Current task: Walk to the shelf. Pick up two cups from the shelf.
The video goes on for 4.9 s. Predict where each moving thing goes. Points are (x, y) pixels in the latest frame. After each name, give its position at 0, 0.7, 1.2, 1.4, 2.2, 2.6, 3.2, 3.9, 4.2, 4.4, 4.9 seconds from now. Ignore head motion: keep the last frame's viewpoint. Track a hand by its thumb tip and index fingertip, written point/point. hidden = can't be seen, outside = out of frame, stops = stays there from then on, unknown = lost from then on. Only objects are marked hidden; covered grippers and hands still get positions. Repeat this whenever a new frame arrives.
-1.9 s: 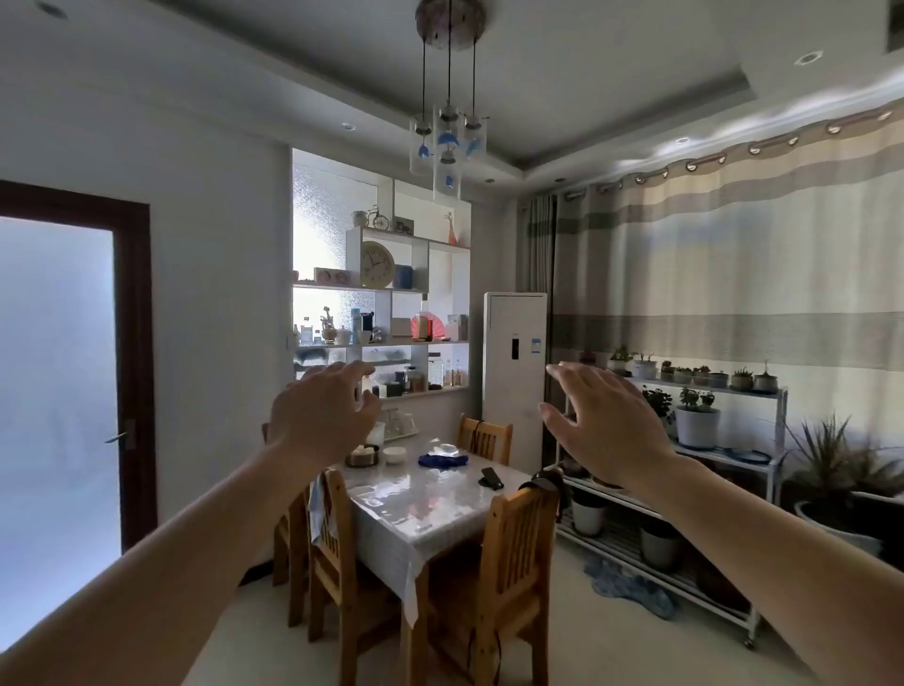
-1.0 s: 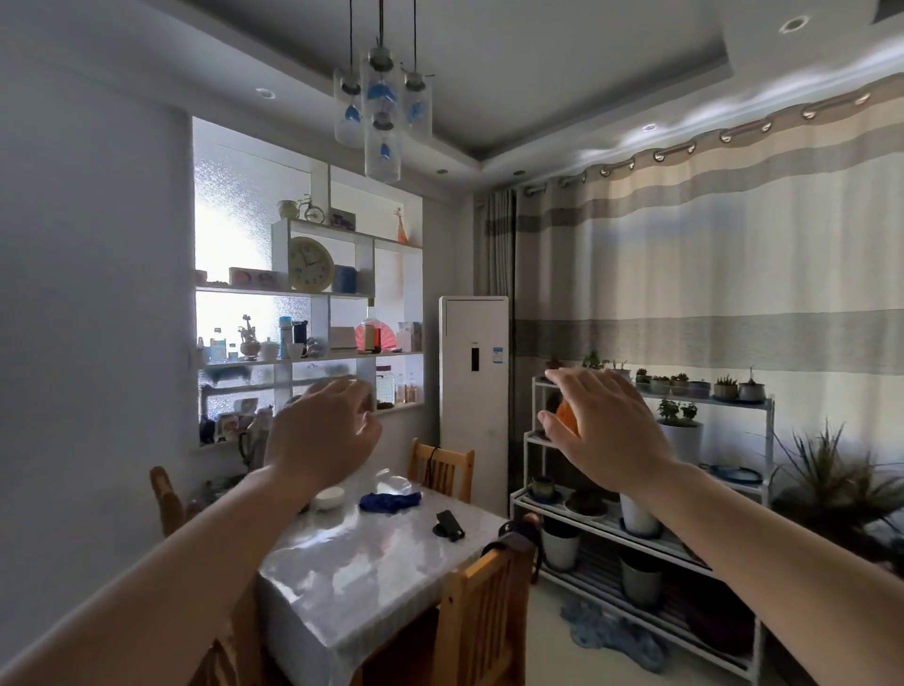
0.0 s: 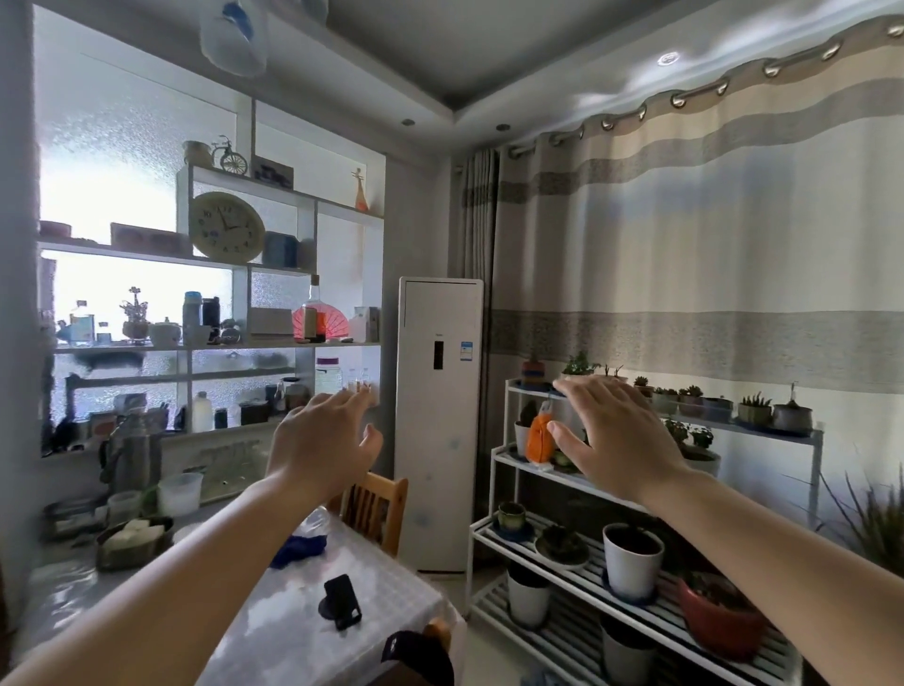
left hand: (374, 423)/(374, 394) (429, 377)/(428, 365) (467, 360)/(464, 354) (461, 355)/(457, 347) (400, 348)/(397, 343) (374, 349)/(367, 344) (323, 349)/(314, 343) (260, 343)/(250, 338) (238, 336)/(229, 330) (231, 331)/(221, 327) (208, 328)/(197, 327)
right hand: (549, 422)/(556, 380) (513, 374)/(516, 354) (525, 353)/(524, 338) (517, 354)/(516, 340) (442, 347)/(440, 336) (408, 347)/(405, 338) (351, 345)/(345, 336) (278, 344)/(271, 336) (253, 337)/(247, 329) (239, 331)/(234, 324) (226, 327)/(220, 325)

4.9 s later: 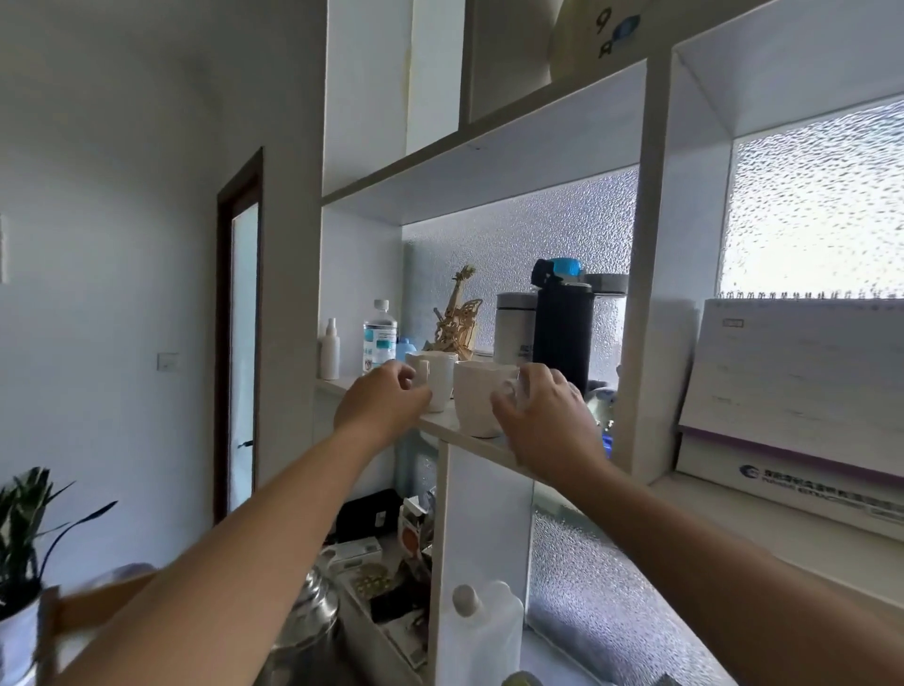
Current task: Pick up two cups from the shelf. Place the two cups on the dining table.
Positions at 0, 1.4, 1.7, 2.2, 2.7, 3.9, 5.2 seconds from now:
white ceramic cup: (432, 380) (434, 379) (433, 379) (433, 379) (403, 377) outside outside
white ceramic cup: (483, 397) (484, 397) (484, 399) (485, 398) (474, 383) (106, 587) outside
left hand: (428, 382)/(416, 371) (436, 368)/(425, 368) (433, 373)/(439, 379) (419, 375)/(431, 381) (381, 375)/(392, 381) outside outside
right hand: (500, 387)/(516, 373) (506, 380)/(507, 395) (506, 379)/(505, 398) (502, 381)/(504, 389) (493, 370)/(496, 370) (109, 618)/(105, 624) outside

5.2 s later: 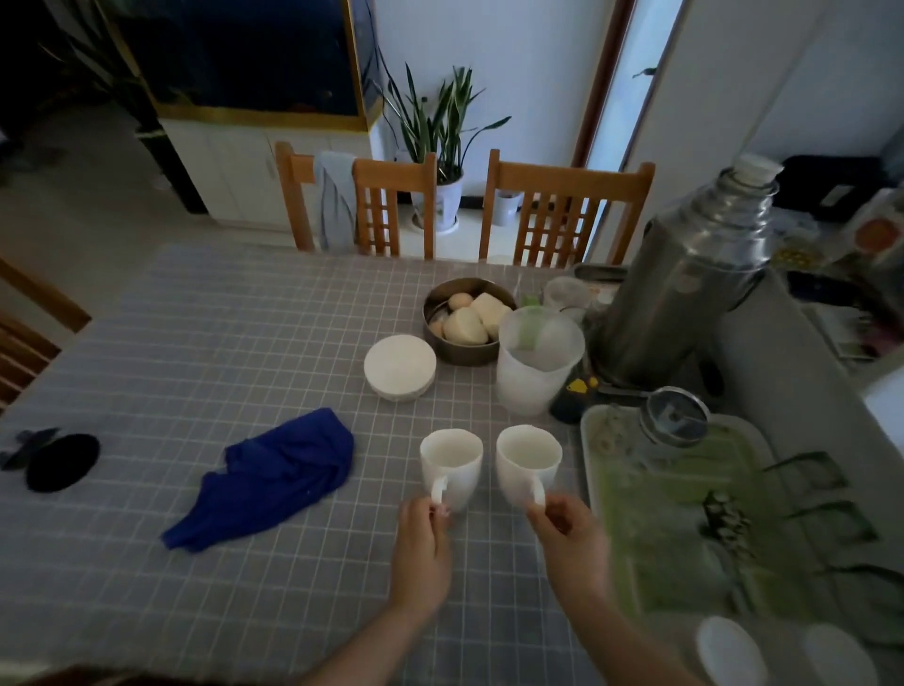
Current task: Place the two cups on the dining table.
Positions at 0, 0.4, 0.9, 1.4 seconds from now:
white ceramic cup: (451, 464) (454, 475) (451, 482) (453, 499)
white ceramic cup: (527, 463) (526, 485) (530, 494) (530, 507)
left hand: (442, 505)/(447, 509) (446, 518)/(453, 522) (446, 540)/(453, 539) (444, 559)/(451, 551)
right hand: (529, 508)/(533, 513) (524, 536)/(528, 537) (525, 559)/(531, 563) (521, 578)/(527, 580)

